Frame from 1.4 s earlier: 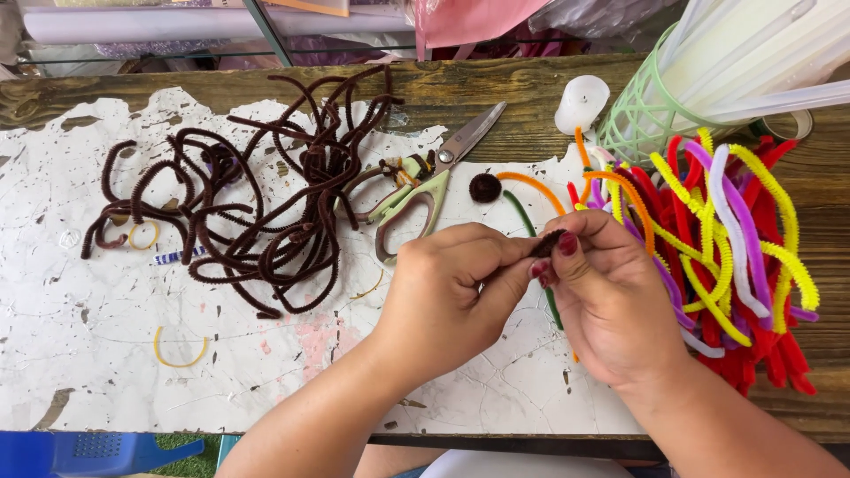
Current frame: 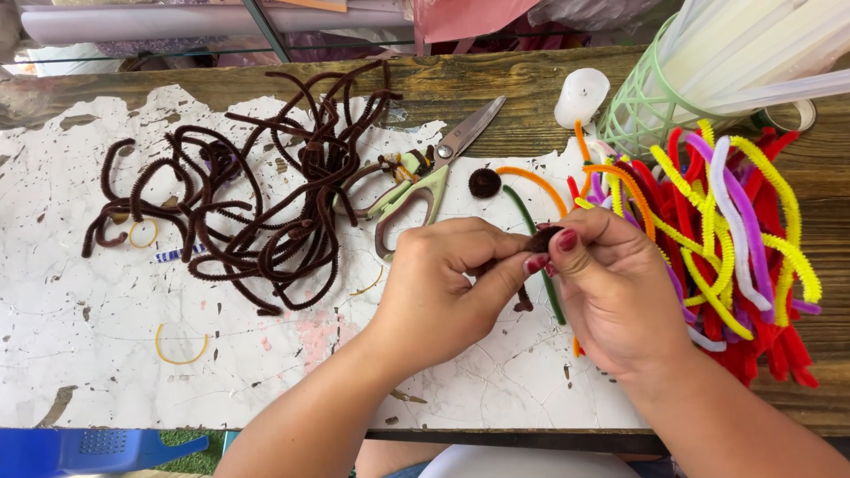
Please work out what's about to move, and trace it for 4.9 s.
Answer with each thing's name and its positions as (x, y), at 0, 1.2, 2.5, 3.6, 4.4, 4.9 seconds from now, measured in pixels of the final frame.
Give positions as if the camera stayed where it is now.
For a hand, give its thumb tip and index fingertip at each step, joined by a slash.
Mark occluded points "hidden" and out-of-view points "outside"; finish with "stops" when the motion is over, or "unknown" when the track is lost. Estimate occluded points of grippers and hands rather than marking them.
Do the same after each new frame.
coiled brown pipe cleaner: (542, 240) (541, 243) (519, 285) (533, 247) (531, 263) (525, 269)
left hand: (536, 259)/(533, 256) (536, 266)/(530, 268) (510, 290)/(495, 310) (519, 254)/(527, 256) (519, 272)/(529, 277) (527, 287)/(501, 279)
right hand: (558, 241)/(564, 238) (563, 232)/(564, 224) (524, 276)/(526, 273) (551, 260)/(554, 240) (536, 267)/(537, 253) (530, 275)/(528, 269)

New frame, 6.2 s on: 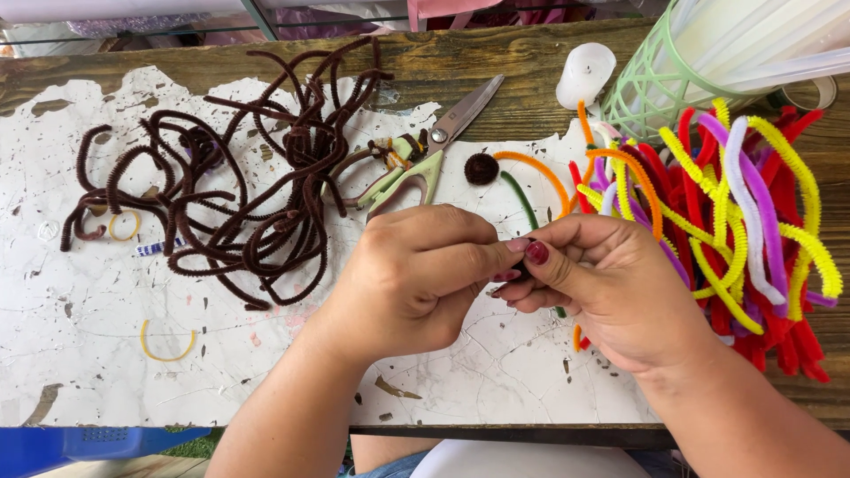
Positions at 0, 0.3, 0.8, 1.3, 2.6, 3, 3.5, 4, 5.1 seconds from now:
coiled brown pipe cleaner: (515, 268) (517, 262) (517, 253) (525, 239) (525, 255) (531, 254) (549, 263) (541, 275) (541, 238)
left hand: (496, 257)/(520, 259) (483, 262)/(516, 253) (477, 255)/(511, 242) (511, 253)/(511, 253) (515, 249)/(515, 257) (514, 264)/(516, 247) (513, 265)/(492, 260) (524, 279)/(505, 271) (532, 256)/(526, 241)
right hand: (529, 252)/(520, 250) (522, 252)/(515, 247) (524, 246)/(516, 244) (529, 236)/(526, 228) (525, 252)/(525, 235) (544, 240)/(538, 229) (565, 243)/(548, 240) (556, 259)/(540, 253) (555, 238)/(564, 228)

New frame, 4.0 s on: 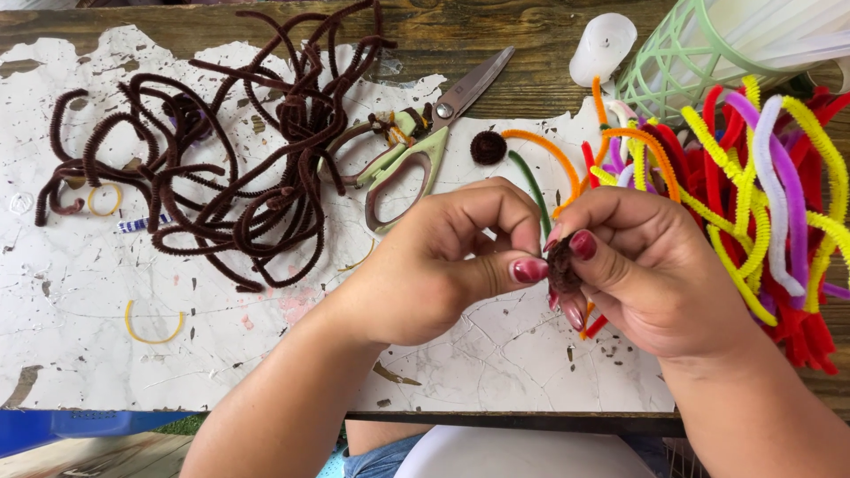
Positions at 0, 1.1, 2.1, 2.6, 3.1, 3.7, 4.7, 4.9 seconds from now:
coiled brown pipe cleaner: (562, 263) (560, 221) (551, 209) (543, 228) (567, 233) (470, 214) (465, 209) (465, 209)
tangle of brown pipe cleaners: (239, 157) (239, 157) (239, 157) (239, 157) (239, 157) (239, 157) (209, 158) (211, 159)
left hand: (544, 267)/(523, 258) (554, 243)/(545, 226) (518, 195)/(525, 199) (518, 202)/(514, 223) (546, 212)/(543, 223) (453, 184)/(427, 212) (290, 118)/(299, 105) (289, 94)/(294, 107)
right hand: (577, 246)/(559, 239) (575, 223)/(584, 213) (538, 231)/(534, 214) (537, 236)/(543, 237) (568, 213)/(573, 214) (525, 227)/(528, 173) (476, 298)/(466, 226) (475, 294)/(462, 220)

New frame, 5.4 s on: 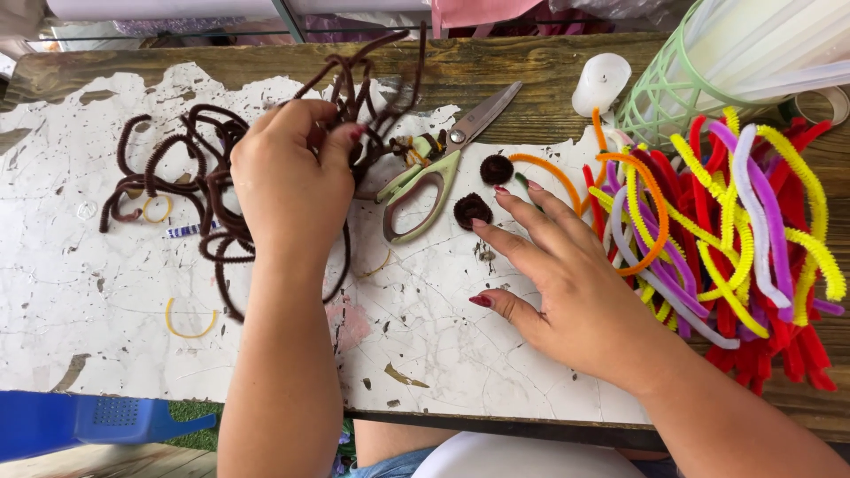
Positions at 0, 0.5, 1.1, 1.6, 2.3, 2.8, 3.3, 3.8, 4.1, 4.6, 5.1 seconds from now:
long brown pipe cleaner: hidden hidden hidden (339, 75) (40, 16) (503, 115) (505, 132) (570, 306) (595, 255) (553, 244) (564, 243)
tangle of brown pipe cleaners: (266, 179) (274, 179) (276, 179) (299, 185) (273, 192) (263, 203) stops
left hand: (348, 126)/(333, 119) (278, 148)/(248, 57) (239, 136)/(243, 92) (337, 100)/(292, 64) outside/(143, 7) (456, 134)/(442, 114) (436, 132)/(423, 141) (555, 394)/(511, 362) (589, 272)/(568, 292) (586, 247)/(586, 241) (552, 248)/(545, 258)
right hand: (487, 297)/(475, 225) (492, 293)/(484, 220) (494, 292)/(488, 209) (452, 351)/(430, 271) (305, 250)/(300, 166) (541, 186)/(460, 187) (533, 244)/(514, 253) (620, 235)/(597, 247) (608, 247)/(591, 238) (597, 233)/(588, 218) (579, 228)/(563, 230)

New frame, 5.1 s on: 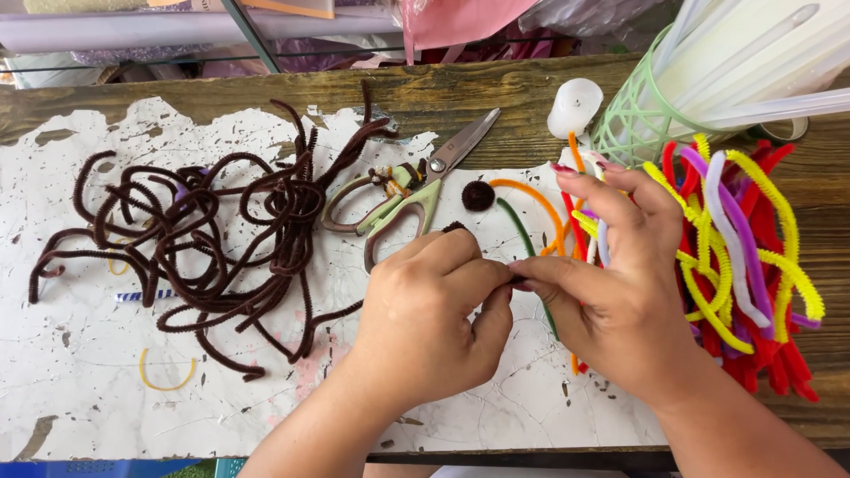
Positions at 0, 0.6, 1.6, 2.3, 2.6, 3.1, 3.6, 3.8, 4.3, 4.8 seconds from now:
long brown pipe cleaner: (515, 279) (531, 279) (536, 269) (541, 271) (519, 282) (532, 270) (509, 275) (501, 270) (513, 269) (516, 271)
left hand: (503, 285)/(497, 295) (518, 294)/(526, 299) (516, 289)/(528, 292) (530, 284)/(543, 273) (513, 286)/(496, 312) (526, 284)/(530, 273) (512, 292)/(499, 289) (491, 275)/(485, 281) (511, 279)/(501, 288) (502, 282)/(511, 274)
right hand: (529, 262)/(514, 264) (557, 269)/(531, 258) (603, 248)/(558, 208) (560, 262)/(537, 261) (531, 260)/(515, 259) (548, 264)/(535, 250) (519, 267)/(515, 260) (511, 269)/(510, 262) (548, 250)/(549, 182) (536, 262)/(533, 259)

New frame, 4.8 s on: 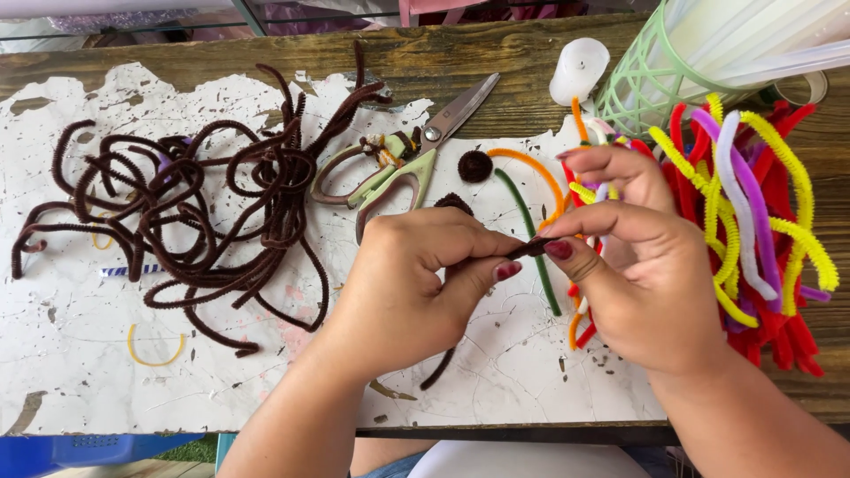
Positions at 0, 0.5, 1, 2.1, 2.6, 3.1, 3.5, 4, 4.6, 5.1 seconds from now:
long brown pipe cleaner: (527, 248) (517, 246) (521, 232) (523, 236) (519, 231) (527, 230) (519, 246) (531, 226) (542, 219) (519, 242)
left hand: (513, 260)/(523, 252) (504, 256)/(510, 262) (503, 245)/(512, 246) (521, 252)/(517, 246) (516, 247)/(499, 255) (522, 248)/(515, 239) (503, 253)/(504, 261) (514, 238)/(516, 236) (531, 238)/(527, 235) (512, 252)/(511, 246)
right hand: (549, 239)/(546, 236) (527, 251)/(527, 233) (548, 237)/(537, 218) (537, 231)/(539, 226) (536, 236)/(525, 191) (545, 240)/(553, 219) (516, 253)/(519, 235) (549, 240)/(543, 232) (559, 229)/(564, 226) (522, 241)/(526, 234)

